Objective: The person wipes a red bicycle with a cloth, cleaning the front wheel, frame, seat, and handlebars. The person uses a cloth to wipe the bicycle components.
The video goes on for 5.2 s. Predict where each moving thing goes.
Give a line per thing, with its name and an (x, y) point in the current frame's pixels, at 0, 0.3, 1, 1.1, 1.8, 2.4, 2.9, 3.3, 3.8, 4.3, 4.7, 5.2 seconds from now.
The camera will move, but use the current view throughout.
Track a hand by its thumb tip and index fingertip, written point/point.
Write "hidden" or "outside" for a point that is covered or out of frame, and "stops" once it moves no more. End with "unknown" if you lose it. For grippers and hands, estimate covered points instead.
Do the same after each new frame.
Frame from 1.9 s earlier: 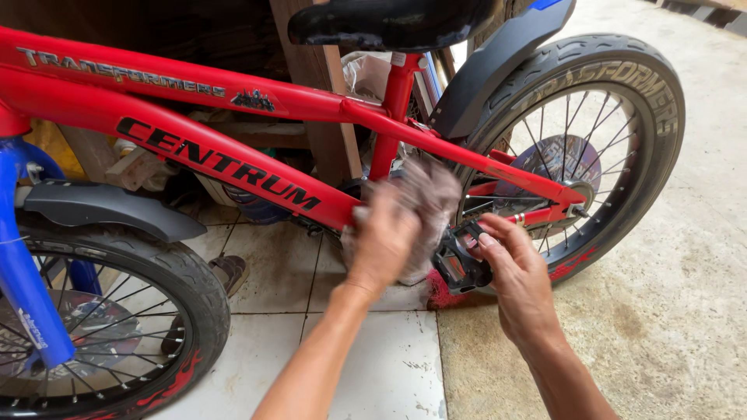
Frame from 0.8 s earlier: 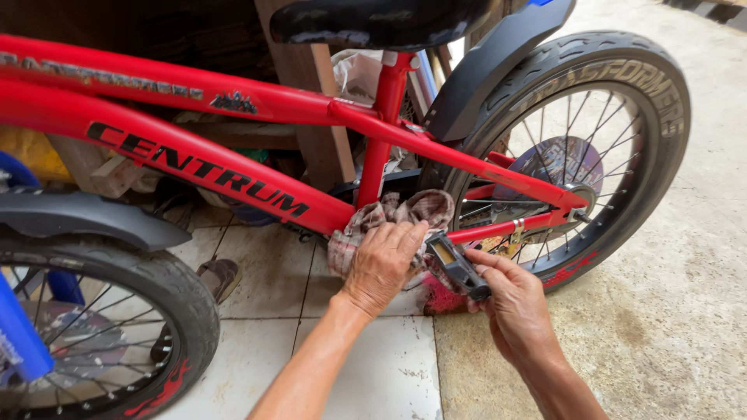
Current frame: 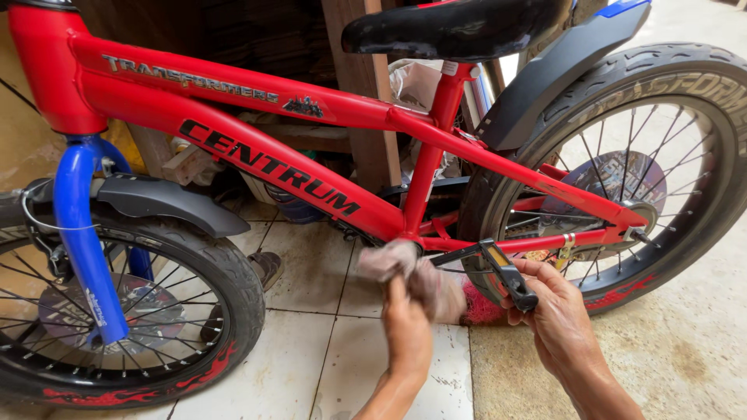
checked cleaning cloth: (411, 278) (366, 274) (368, 281) (364, 278) (321, 294) (373, 265) (418, 284) (397, 282) (336, 262) (385, 306) (419, 327) (611, 178)
left hand: (408, 296)/(404, 260) (340, 272)/(352, 262) (334, 273)/(344, 266) (328, 267)/(338, 261) (327, 267)/(338, 273) (225, 242)/(245, 246) (219, 236)/(241, 238) (212, 233)/(234, 232) (215, 235)/(236, 234) (246, 226)/(262, 227) (344, 227)/(349, 214) (459, 171)/(459, 159)
right hand: (518, 275)/(504, 266) (515, 277)/(502, 271) (503, 286)/(501, 267) (514, 286)/(509, 265) (317, 302)/(321, 269) (391, 301)/(364, 277) (434, 309)/(409, 284) (413, 279)/(409, 272) (359, 263)/(346, 258) (404, 282)/(395, 281) (438, 313)/(421, 302) (587, 211)/(601, 179)

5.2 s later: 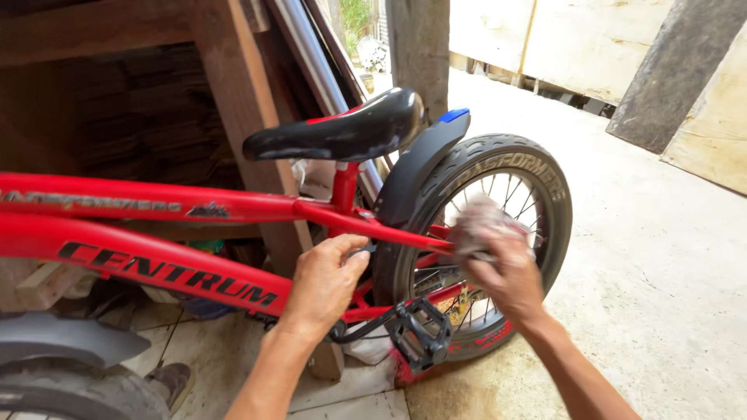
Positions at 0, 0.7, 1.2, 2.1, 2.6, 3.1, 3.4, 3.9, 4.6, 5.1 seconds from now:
checked cleaning cloth: (481, 230) (465, 244) (513, 265) (514, 293) (503, 227) (513, 226) (515, 245) (530, 226) (511, 244) (517, 272)
left hand: (365, 250)/(363, 237) (393, 239)/(378, 226) (391, 237)/(377, 223) stops
right hand: (471, 259)/(475, 231) (469, 262)/(467, 237) (504, 285)/(517, 253) (529, 301)/(523, 285) (510, 239)/(494, 229) (507, 218)/(500, 211) (492, 226)/(484, 221) (499, 210)/(496, 202) (513, 222)/(488, 213) (508, 271)/(501, 254)

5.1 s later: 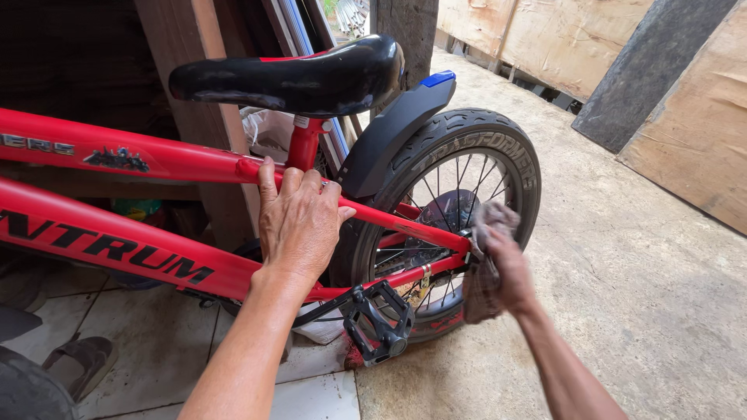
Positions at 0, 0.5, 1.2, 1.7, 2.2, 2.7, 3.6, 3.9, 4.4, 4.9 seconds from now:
checked cleaning cloth: (486, 257) (479, 216) (462, 272) (457, 303) (467, 318) (455, 301) (445, 340) (452, 329) (463, 308) (458, 312)
right hand: (477, 256)/(471, 237) (463, 227)/(457, 235) (445, 278)/(449, 264) (439, 281)/(438, 256) (445, 284)/(438, 261) (446, 289)/(442, 257) (398, 291)/(412, 284) (403, 287)/(410, 282) (439, 267)/(440, 260) (424, 276)/(423, 258)

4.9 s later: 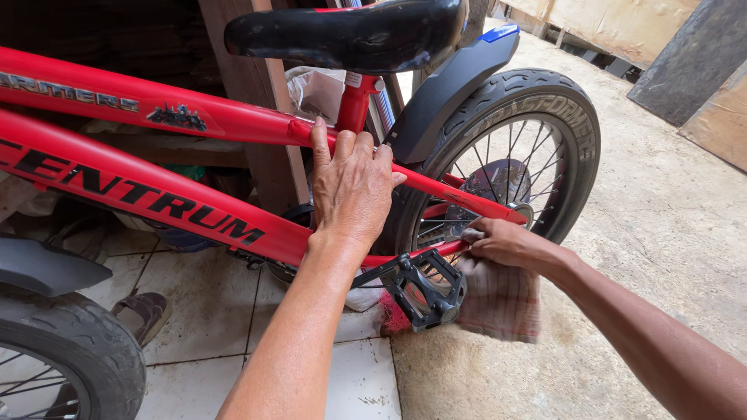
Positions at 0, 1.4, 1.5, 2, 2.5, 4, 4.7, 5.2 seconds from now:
checked cleaning cloth: (498, 289) (502, 259) (496, 283) (617, 272) (463, 300) (501, 320) (500, 302) (490, 305)
right hand: (464, 251)/(463, 233) (540, 235)/(524, 230) (542, 260)/(523, 250) (684, 269)/(668, 249) (498, 269)/(484, 267) (520, 275)/(508, 276) (498, 270)/(525, 234) (486, 275)/(516, 238)

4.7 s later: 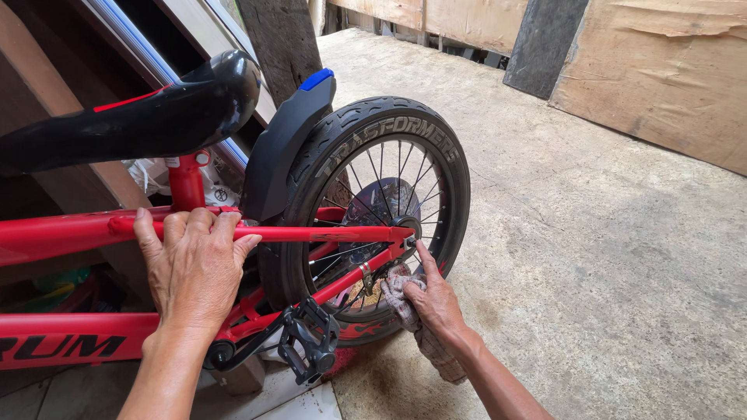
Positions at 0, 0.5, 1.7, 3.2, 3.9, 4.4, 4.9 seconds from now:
checked cleaning cloth: (416, 315) (409, 320) (442, 265) (390, 281) (294, 367) (344, 301) (365, 347)
left hand: (256, 239)/(233, 215) (256, 239)/(233, 214) (255, 238)/(229, 218) (253, 242)/(225, 227) (255, 241)/(226, 227) (253, 241)/(223, 227) (249, 244)/(232, 223)
right hand: (405, 284)/(422, 240) (397, 292)/(416, 246) (451, 242)/(455, 230) (393, 272)/(389, 260) (337, 304)/(326, 300) (312, 344)/(297, 323) (385, 328)/(392, 305)

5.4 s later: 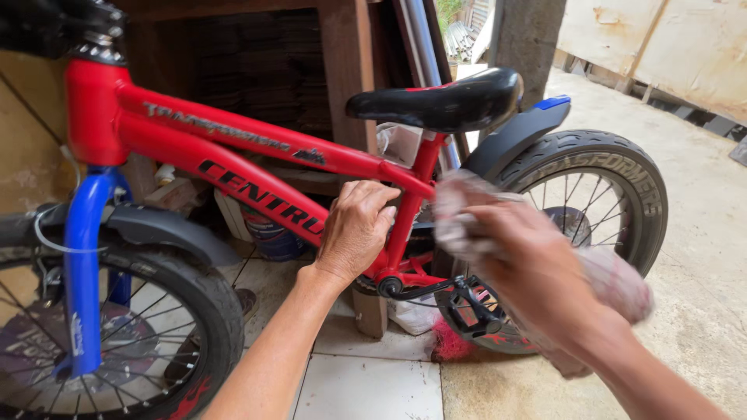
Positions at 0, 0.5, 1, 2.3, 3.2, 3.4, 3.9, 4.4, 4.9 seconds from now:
checked cleaning cloth: (525, 251) (483, 249) (472, 252) (426, 214) (315, 178) (278, 184) (203, 161) (307, 200) (216, 178)
left hand: (390, 210)/(394, 193) (331, 239)/(340, 206) (327, 240)/(339, 205) (320, 245)/(335, 207) (72, 97)/(33, 55) (85, 84)/(43, 55) (120, 84)/(109, 82) (131, 79)/(113, 77) (129, 90)/(110, 84)
right hand: (486, 257)/(477, 226) (428, 265)/(428, 260) (429, 271)/(417, 269) (432, 217)/(418, 166) (295, 159)/(264, 98) (268, 161)/(238, 107) (156, 147)/(157, 85) (305, 151)/(308, 118) (169, 105)/(177, 106)

